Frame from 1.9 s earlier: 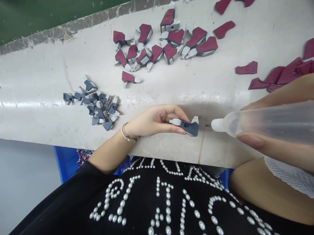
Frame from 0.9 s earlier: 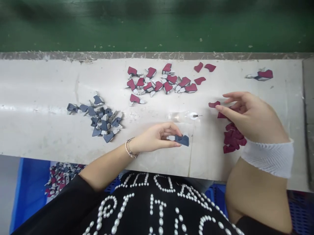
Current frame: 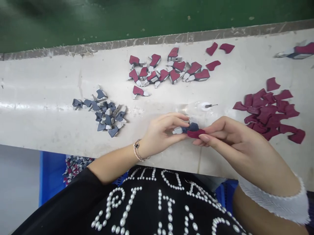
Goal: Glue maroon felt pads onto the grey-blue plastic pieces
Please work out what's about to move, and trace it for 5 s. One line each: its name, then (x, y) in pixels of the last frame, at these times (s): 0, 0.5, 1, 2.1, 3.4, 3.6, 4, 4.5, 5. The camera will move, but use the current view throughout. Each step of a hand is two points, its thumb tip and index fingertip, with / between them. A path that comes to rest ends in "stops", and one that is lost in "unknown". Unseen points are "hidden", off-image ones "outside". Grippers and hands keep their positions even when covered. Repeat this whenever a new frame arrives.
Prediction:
maroon felt pad: (196, 133) (190, 132) (193, 136) (188, 135) (188, 137) (189, 137) (188, 136) (192, 132) (193, 136)
left hand: (191, 138)/(189, 127) (193, 141)/(191, 130) (193, 146)/(192, 133) (191, 141)/(184, 134) (194, 146)/(186, 135) (193, 146)/(187, 136) (192, 144)/(187, 135) (194, 143)/(188, 133) (190, 143)/(188, 136)
right hand: (200, 135)/(201, 136) (194, 132)/(204, 139) (196, 129)/(190, 134) (190, 135)/(180, 125) (191, 134)/(182, 127) (193, 134)/(182, 127) (192, 131)/(181, 124) (193, 131)/(184, 123) (192, 137)/(185, 129)

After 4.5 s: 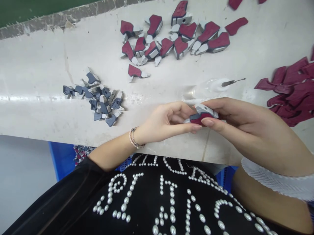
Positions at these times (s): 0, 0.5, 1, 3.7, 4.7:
clear glue bottle: (210, 89) (210, 89) (210, 89) hidden (279, 108)
grey-blue plastic piece: (201, 115) (202, 119) (198, 118) (231, 49) (231, 49)
maroon felt pad: (201, 119) (204, 124) hidden (233, 47) (233, 47)
grey-blue plastic piece: hidden hidden hidden (187, 102) (192, 110)
left hand: (201, 132)/(195, 120) (197, 132)/(194, 124) (196, 128)/(190, 121) (194, 87)/(187, 92) (198, 124)/(196, 105)
right hand: (202, 118)/(190, 109) (200, 125)/(192, 115) (196, 122)/(189, 115) unknown

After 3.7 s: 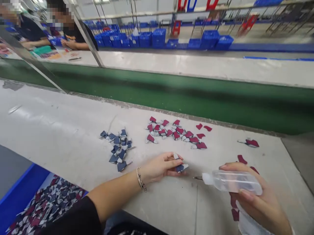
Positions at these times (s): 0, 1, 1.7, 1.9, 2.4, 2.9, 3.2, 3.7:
clear glue bottle: (233, 182) (218, 183) hidden hidden hidden (213, 181) (212, 180) (217, 187)
grey-blue plastic piece: (180, 166) (183, 174) stops
left hand: (183, 159)/(180, 160) (187, 185)/(185, 171) (186, 184)/(185, 170) stops
right hand: (234, 180)/(222, 168) (201, 185)/(207, 171) unknown

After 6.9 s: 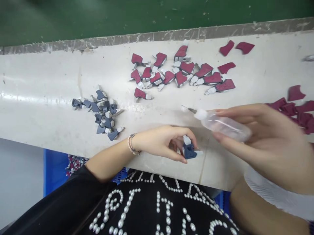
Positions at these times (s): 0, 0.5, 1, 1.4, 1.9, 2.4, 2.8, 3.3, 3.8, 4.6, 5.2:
clear glue bottle: (225, 127) (205, 124) stops
grey-blue plastic piece: (189, 150) (188, 151) (191, 148) (192, 145) (193, 148) (192, 141) (199, 145) (203, 148) (204, 146) (205, 154) (201, 148)
maroon felt pad: (252, 116) (252, 116) (252, 116) (252, 117) (233, 129) (229, 152) (217, 158) (203, 156) (204, 152) (206, 159) (201, 153)
left hand: (188, 166)/(196, 148) (187, 167)/(195, 150) (191, 165)/(194, 145) (195, 164)/(194, 139) (197, 169)/(193, 144) (197, 152)/(194, 139) (200, 157)/(200, 144) (200, 159)/(204, 149) (205, 165)/(207, 150) (204, 172)/(205, 155) (204, 163)/(206, 152)
right hand: (213, 130)/(215, 114) (196, 125)/(199, 122) (197, 125)/(199, 114) (250, 118)/(255, 117) (232, 135)/(225, 129) (224, 152)/(220, 137) (218, 162)/(205, 150) (210, 158)/(212, 160) (210, 151)/(214, 158) (210, 152)/(209, 162) (208, 143)/(209, 156)

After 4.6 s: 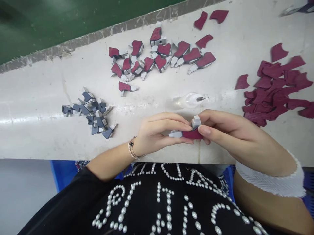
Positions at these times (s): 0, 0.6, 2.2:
grey-blue plastic piece: (191, 130) (187, 126) (179, 130)
maroon felt pad: (192, 134) (187, 130) hidden
left hand: (193, 148)/(190, 131) (192, 139)/(191, 127) (186, 140)/(170, 133)
right hand: (194, 126)/(197, 137) (192, 119)/(197, 133) (205, 137)/(196, 124)

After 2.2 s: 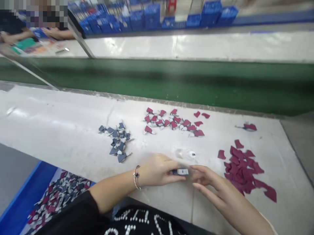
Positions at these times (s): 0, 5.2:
grey-blue plastic piece: (181, 172) (155, 113)
left hand: (185, 180)/(174, 173) (184, 166)/(190, 158)

